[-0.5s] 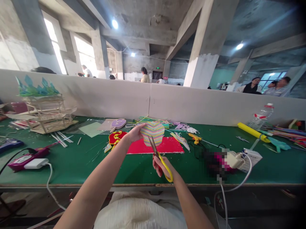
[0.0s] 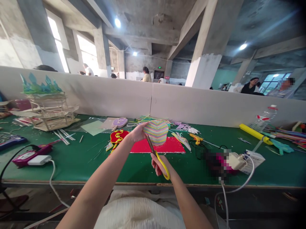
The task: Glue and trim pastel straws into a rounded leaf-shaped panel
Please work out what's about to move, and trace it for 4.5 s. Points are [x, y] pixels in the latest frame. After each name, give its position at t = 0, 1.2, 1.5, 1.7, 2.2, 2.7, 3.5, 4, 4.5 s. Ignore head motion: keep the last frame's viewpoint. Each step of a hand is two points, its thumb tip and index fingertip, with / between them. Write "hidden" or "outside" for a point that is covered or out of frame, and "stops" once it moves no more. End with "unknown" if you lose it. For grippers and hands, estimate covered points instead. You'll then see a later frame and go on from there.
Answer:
pastel striped straw panel: [156, 132] [161, 135] [161, 135] [161, 135] [162, 136] [162, 136] [161, 136] [162, 133] [161, 134]
left hand: [149, 124]/[155, 125] [153, 126]/[159, 128] [154, 127]/[159, 128] [154, 127]/[159, 128] [154, 127]/[158, 128] [154, 127]/[159, 129] [152, 125]/[158, 129] [156, 134]/[158, 131] [149, 128]/[156, 127]
right hand: [152, 153]/[153, 166] [151, 153]/[155, 164] [151, 154]/[156, 164] [151, 154]/[157, 164] [152, 154]/[157, 162] [152, 154]/[156, 159] [151, 153]/[159, 162] stops

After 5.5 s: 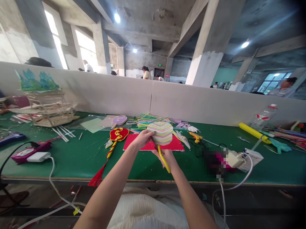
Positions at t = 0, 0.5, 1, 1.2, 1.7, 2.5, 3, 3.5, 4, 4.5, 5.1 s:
pastel striped straw panel: [161, 133] [161, 132] [162, 133] [163, 133] [163, 131] [157, 127] [158, 132] [157, 133] [155, 136] [156, 147] [148, 134]
yellow and red handled scissors: [161, 153] [160, 154] [161, 154] [161, 153] [162, 153] [163, 159] [174, 145] [173, 147] [174, 145] [176, 137] [172, 144]
left hand: [156, 132]/[156, 131] [157, 130]/[157, 130] [158, 130]/[159, 129] [158, 131]/[159, 129] [154, 126]/[159, 127] [150, 122]/[152, 122] [150, 125]/[153, 125] [145, 122]/[154, 127] [146, 124]/[152, 128] [153, 145]/[155, 141] [146, 134]/[147, 131]
right hand: [154, 151]/[158, 157] [152, 150]/[157, 157] [153, 151]/[158, 156] [153, 151]/[158, 157] [154, 149]/[160, 157] [157, 163]/[162, 165] [166, 142]/[167, 144] [163, 144]/[166, 146] [164, 145]/[167, 146] [170, 136]/[168, 138] [168, 139]/[164, 144]

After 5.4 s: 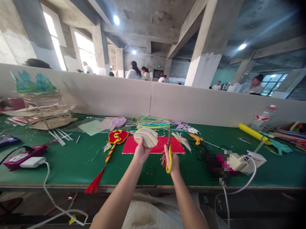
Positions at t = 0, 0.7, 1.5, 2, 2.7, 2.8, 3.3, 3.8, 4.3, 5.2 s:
yellow and red handled scissors: [168, 151] [163, 155] stops
left hand: [142, 137]/[144, 133] [144, 135]/[143, 131] [149, 135]/[148, 132] [149, 136]/[148, 133] [148, 136]/[148, 133] [150, 136]/[149, 133] [154, 137]/[151, 135] stops
right hand: [165, 146]/[163, 156] [159, 153]/[159, 161] [159, 152]/[159, 162] [159, 152]/[160, 162] [160, 152]/[157, 160] [160, 151]/[158, 159] [162, 151]/[159, 160] [162, 152]/[160, 160] [161, 152]/[159, 160] [159, 152]/[161, 162]

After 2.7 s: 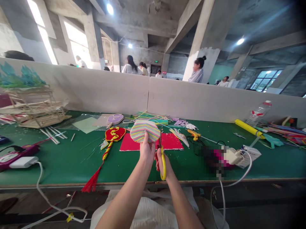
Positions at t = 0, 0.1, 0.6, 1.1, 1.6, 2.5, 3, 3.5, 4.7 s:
left hand: [146, 132]/[146, 129] [148, 133]/[147, 130] [152, 134]/[149, 132] [152, 134]/[148, 132] [152, 134]/[148, 133] [151, 135]/[148, 133] [152, 134]/[148, 132] [151, 133]/[147, 130] [153, 135]/[149, 133]
right hand: [158, 149]/[155, 157] [159, 148]/[156, 156] [160, 148]/[157, 157] [160, 148]/[158, 157] [159, 148]/[157, 157] [157, 148]/[159, 159] [158, 149]/[160, 159] [160, 149]/[158, 159] [161, 148]/[160, 159]

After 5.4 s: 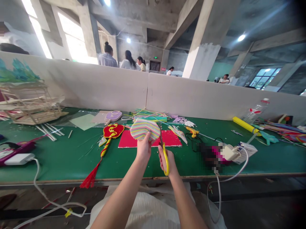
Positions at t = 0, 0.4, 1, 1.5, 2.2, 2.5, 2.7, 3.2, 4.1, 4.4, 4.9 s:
pastel striped straw panel: [145, 130] [145, 129] [146, 130] [146, 130] [146, 130] [145, 131] [146, 132] [151, 141] [152, 137] [152, 138] [156, 135]
yellow and red handled scissors: [163, 149] [163, 148] [164, 149] [164, 150] [165, 149] [171, 148] [174, 148] [179, 153] stops
left hand: [152, 131]/[148, 130] [150, 131]/[147, 129] [152, 132]/[148, 130] [152, 133]/[149, 130] [151, 133]/[148, 130] [150, 133]/[147, 129] [147, 133]/[146, 131] [149, 135]/[151, 131] [143, 129]/[146, 131] [146, 132]/[147, 133] [139, 132]/[138, 129]
right hand: [158, 146]/[161, 156] [159, 145]/[162, 156] [161, 145]/[159, 155] [160, 145]/[161, 156] [160, 146]/[164, 157] [166, 144]/[170, 154] [171, 150]/[176, 154] [161, 136]/[159, 134] [160, 134]/[159, 135] [162, 133]/[160, 134] [167, 130]/[166, 130]

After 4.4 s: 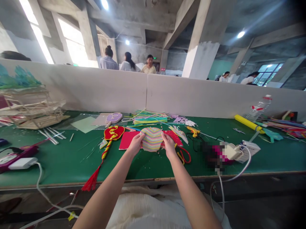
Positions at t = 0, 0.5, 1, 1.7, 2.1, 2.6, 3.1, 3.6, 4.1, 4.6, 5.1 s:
pastel striped straw panel: [152, 139] [156, 135] [157, 134] [153, 131] [155, 125] [149, 133] [149, 135] [149, 135] [147, 138] [144, 137] [142, 138]
left hand: [146, 133]/[148, 134] [139, 133]/[138, 130] [135, 128]/[145, 130] [135, 128]/[144, 130] [128, 131]/[137, 129] [130, 132]/[141, 133] [133, 133]/[146, 137] [144, 143]/[146, 143] [142, 141]/[144, 139] [141, 140]/[141, 136] [140, 140]/[140, 137]
right hand: [162, 134]/[160, 135] [167, 131]/[166, 131] [166, 130]/[165, 131] [157, 130]/[156, 130] [155, 126]/[156, 127] [150, 130]/[151, 129] [151, 127]/[150, 128] [153, 126]/[150, 128] [159, 129]/[156, 132] [179, 154]/[181, 155] [178, 151]/[181, 151]

